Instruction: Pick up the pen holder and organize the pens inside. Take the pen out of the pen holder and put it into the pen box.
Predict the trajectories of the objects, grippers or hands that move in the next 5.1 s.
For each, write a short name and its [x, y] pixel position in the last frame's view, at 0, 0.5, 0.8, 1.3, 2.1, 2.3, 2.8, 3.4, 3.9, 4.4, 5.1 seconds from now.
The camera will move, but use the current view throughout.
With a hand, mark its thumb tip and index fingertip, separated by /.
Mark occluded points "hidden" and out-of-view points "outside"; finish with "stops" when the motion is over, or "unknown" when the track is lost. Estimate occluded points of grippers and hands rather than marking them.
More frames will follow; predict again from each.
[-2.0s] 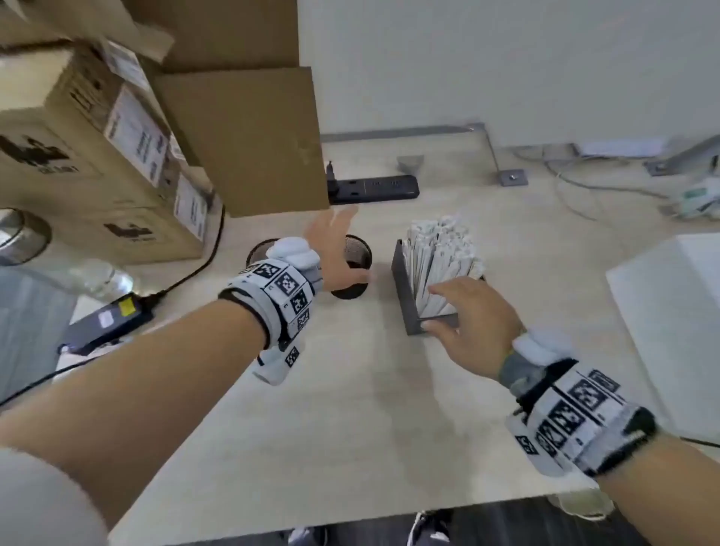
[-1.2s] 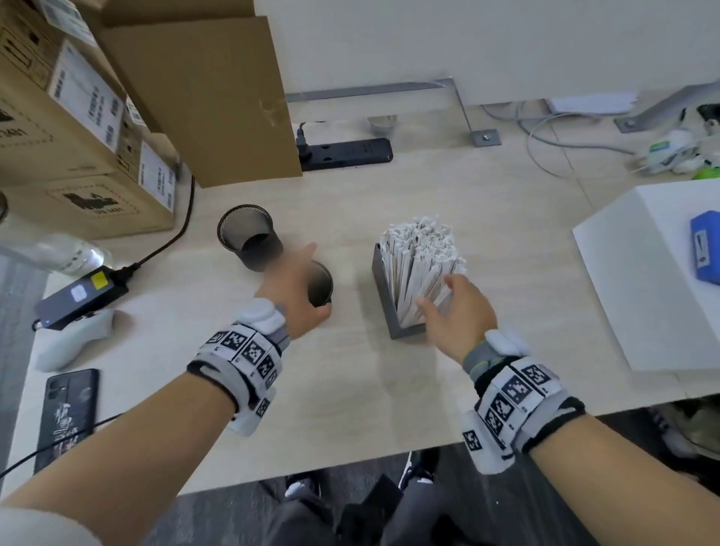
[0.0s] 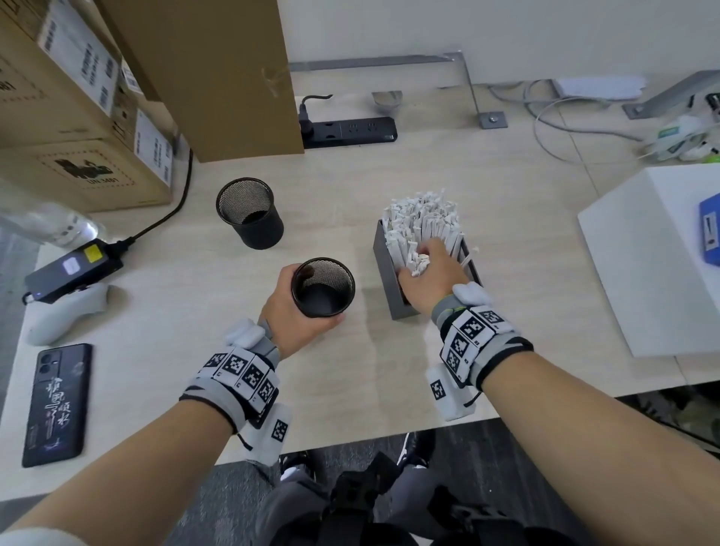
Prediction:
black mesh pen cup: [323, 288] [329, 302] [332, 307] [329, 316] [319, 311] [319, 311] [319, 311] [314, 311] [327, 297] [325, 303] [331, 317]
black mesh pen cup: [250, 213] [250, 213] [250, 213] [250, 213] [252, 211] [256, 210] [238, 281] [224, 298] stops
gray box of paper-wrapped sticks: [423, 260] [423, 260] [423, 260] [423, 260] [423, 260] [423, 260] [423, 260] [423, 260] [423, 260] [384, 266] [371, 278]
bunch of white paper-wrapped sticks: [419, 262] [449, 255] [441, 229] [327, 300] [308, 298] [308, 298] [308, 298] [305, 296] [317, 280] [315, 289] hidden
bunch of white paper-wrapped sticks: hidden hidden hidden hidden hidden hidden hidden hidden hidden [385, 257] [358, 262]
left hand: [342, 316]/[309, 269] [348, 331]/[319, 276] [349, 336]/[323, 282] [350, 340]/[323, 291] [266, 230]/[215, 178] [275, 216]/[231, 167] [254, 293]/[216, 240] [337, 334]/[269, 278] [348, 315]/[307, 278] [348, 325]/[311, 290] [352, 330]/[323, 281]
right hand: [403, 264]/[417, 254] [453, 217]/[441, 227] [457, 174]/[442, 198] [320, 264]/[336, 247] [365, 312]/[370, 298] [360, 319]/[366, 301] [355, 327]/[364, 306] [404, 270]/[420, 248] [398, 267]/[408, 262] [375, 265]/[387, 249] [354, 218]/[348, 235]

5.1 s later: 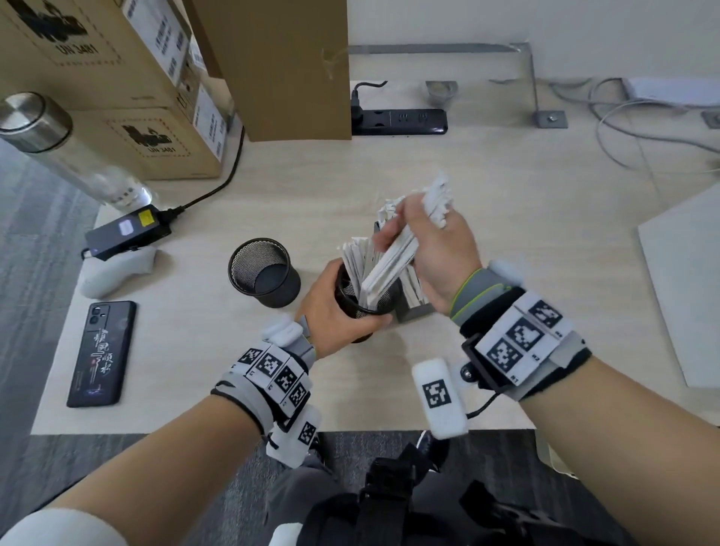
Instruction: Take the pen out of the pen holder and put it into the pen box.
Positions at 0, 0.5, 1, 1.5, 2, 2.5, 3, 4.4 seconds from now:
black mesh pen cup: [364, 302] [369, 304] [354, 291] [352, 289] [351, 291] [349, 290] [355, 293] [364, 291]
bunch of white paper-wrapped sticks: [403, 245] [372, 263] hidden hidden hidden hidden hidden hidden
bunch of white paper-wrapped sticks: hidden hidden hidden hidden [403, 257] [414, 261] [466, 215] hidden
left hand: [386, 316]/[361, 265] [398, 328]/[368, 274] [377, 307]/[346, 258] [369, 301]/[339, 260] [369, 312]/[339, 264] [367, 310]/[335, 260] [372, 309]/[344, 255] [388, 301]/[356, 249]
right hand: [403, 200]/[396, 217] [347, 254]/[364, 217] [401, 236]/[414, 209] [454, 259]/[453, 251] [406, 274]/[413, 269] [405, 270]/[419, 281] [448, 183]/[442, 212] [406, 262]/[407, 271]

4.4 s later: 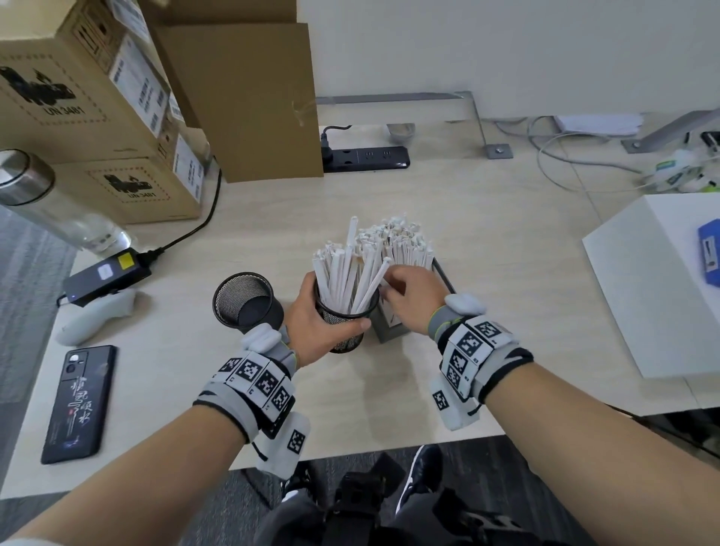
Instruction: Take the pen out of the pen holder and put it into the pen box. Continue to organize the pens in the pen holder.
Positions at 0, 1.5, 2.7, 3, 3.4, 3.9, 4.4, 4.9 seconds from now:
bunch of white paper-wrapped sticks: hidden hidden hidden [400, 264] [430, 251] [432, 253] [389, 255] [423, 238]
left hand: [368, 321]/[335, 276] [364, 327]/[348, 286] [353, 338]/[334, 303] [360, 336]/[337, 299] [365, 335]/[338, 293] [364, 335]/[338, 289] [354, 335]/[328, 294] [358, 339]/[332, 299]
right hand: [382, 285]/[383, 293] [334, 283]/[362, 227] [385, 281]/[412, 248] [385, 270]/[408, 253] [408, 241]/[410, 254] [415, 233]/[413, 243] [368, 263]/[382, 248] [418, 205]/[417, 210]

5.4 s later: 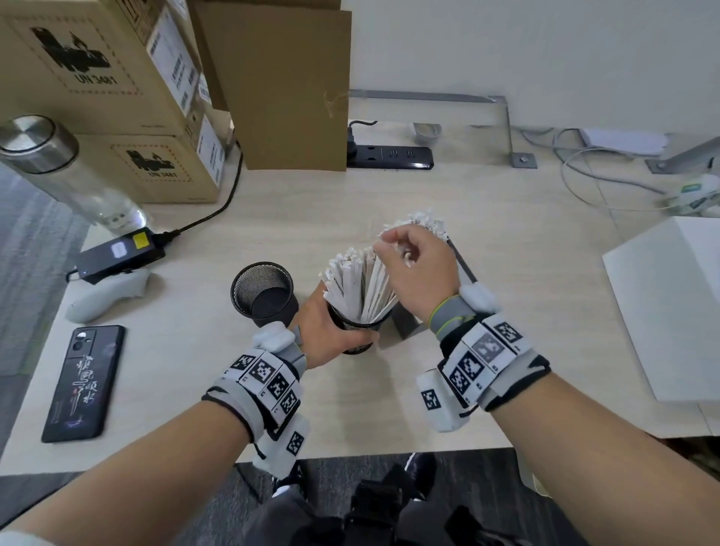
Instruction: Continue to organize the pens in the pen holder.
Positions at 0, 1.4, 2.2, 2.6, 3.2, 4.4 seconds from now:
black mesh pen cup: [358, 322] [353, 320] [351, 324] [353, 325] [359, 322] [344, 318]
left hand: [375, 333]/[353, 283] [378, 332]/[345, 283] [368, 337]/[339, 292] [372, 338]/[340, 287] [380, 331]/[351, 284] [366, 325]/[324, 284]
right hand: [379, 242]/[382, 236] [364, 249]/[377, 222] [409, 282]/[417, 276] [411, 267]/[418, 279] [399, 226]/[392, 259] [376, 283]/[407, 294]

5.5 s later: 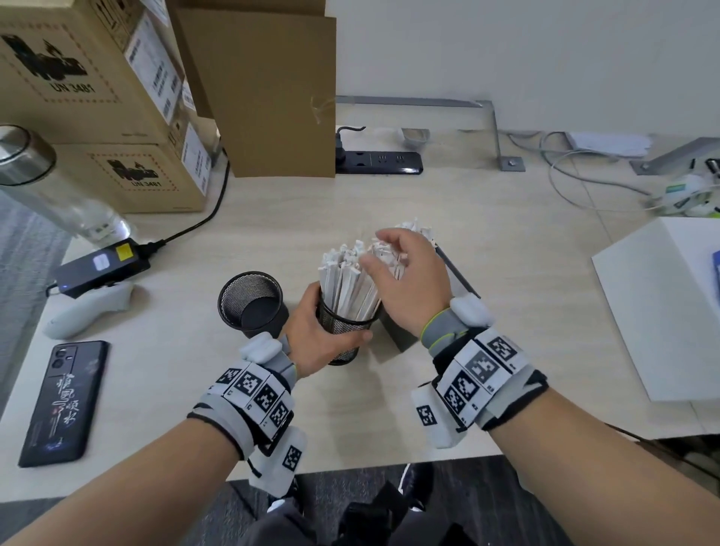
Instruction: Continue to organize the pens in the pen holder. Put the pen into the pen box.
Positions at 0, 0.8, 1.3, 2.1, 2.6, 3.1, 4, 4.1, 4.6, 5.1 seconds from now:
black mesh pen cup: [345, 328] [333, 334] [334, 335] [351, 332] [342, 328] [330, 290] [329, 260] stops
black mesh pen cup: [253, 304] [253, 304] [253, 304] [253, 304] [253, 304] [253, 304] [253, 304] [253, 304] [264, 306] [351, 320]
bunch of white paper-wrapped sticks: hidden [387, 270] [420, 259] [383, 269] hidden hidden hidden hidden hidden hidden
left hand: [368, 333]/[338, 291] [359, 333]/[319, 292] [359, 333]/[320, 293] [372, 340]/[344, 295] [364, 340]/[338, 298] [363, 294]/[321, 267] [345, 271]/[316, 251] [345, 268]/[319, 255] [311, 298]/[264, 255] [360, 345]/[363, 289]
right hand: [363, 255]/[373, 237] [367, 290]/[389, 275] [399, 248]/[405, 283] [362, 232]/[368, 259] [346, 264]/[343, 243] [386, 285]/[391, 267] [378, 331]/[394, 294] [379, 331]/[394, 294] [378, 332]/[393, 294] [381, 323]/[397, 300]

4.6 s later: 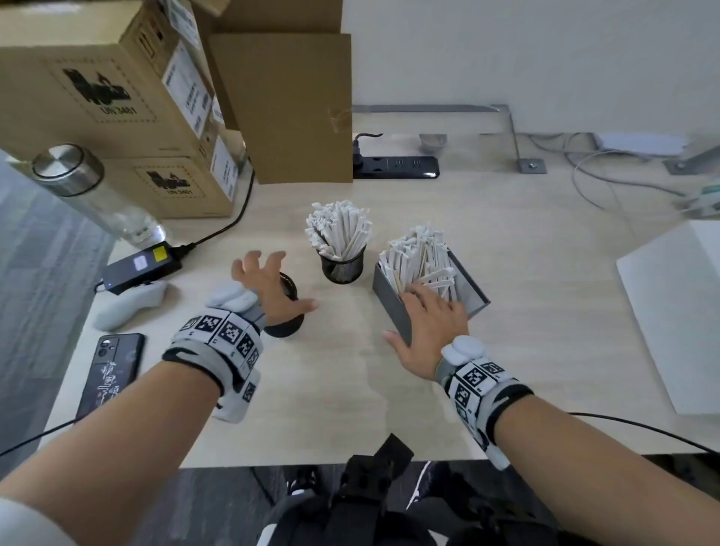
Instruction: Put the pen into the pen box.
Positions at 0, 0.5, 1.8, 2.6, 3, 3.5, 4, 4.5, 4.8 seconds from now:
black mesh pen cup: [281, 306] [362, 321] [358, 320] [364, 317] [370, 315] [377, 318] [374, 325] [346, 331] [349, 336]
bunch of white paper-wrapped sticks: hidden hidden hidden [414, 275] [422, 276] [469, 235] [375, 311] [342, 302] [346, 306]
left hand: [324, 299]/[282, 258] [370, 345]/[374, 291] [373, 350]/[355, 299] [379, 347]/[358, 296] [387, 347]/[364, 295] [394, 349]/[372, 297] [397, 358]/[371, 296] [371, 347]/[341, 296] [371, 354]/[345, 307]
right hand: [387, 333]/[404, 297] [390, 325]/[407, 303] [401, 283]/[425, 265] [389, 287]/[399, 284] [401, 285]/[404, 286] [452, 195]/[437, 220] [372, 273]/[375, 249] [382, 296]/[410, 272] [374, 302]/[388, 291]

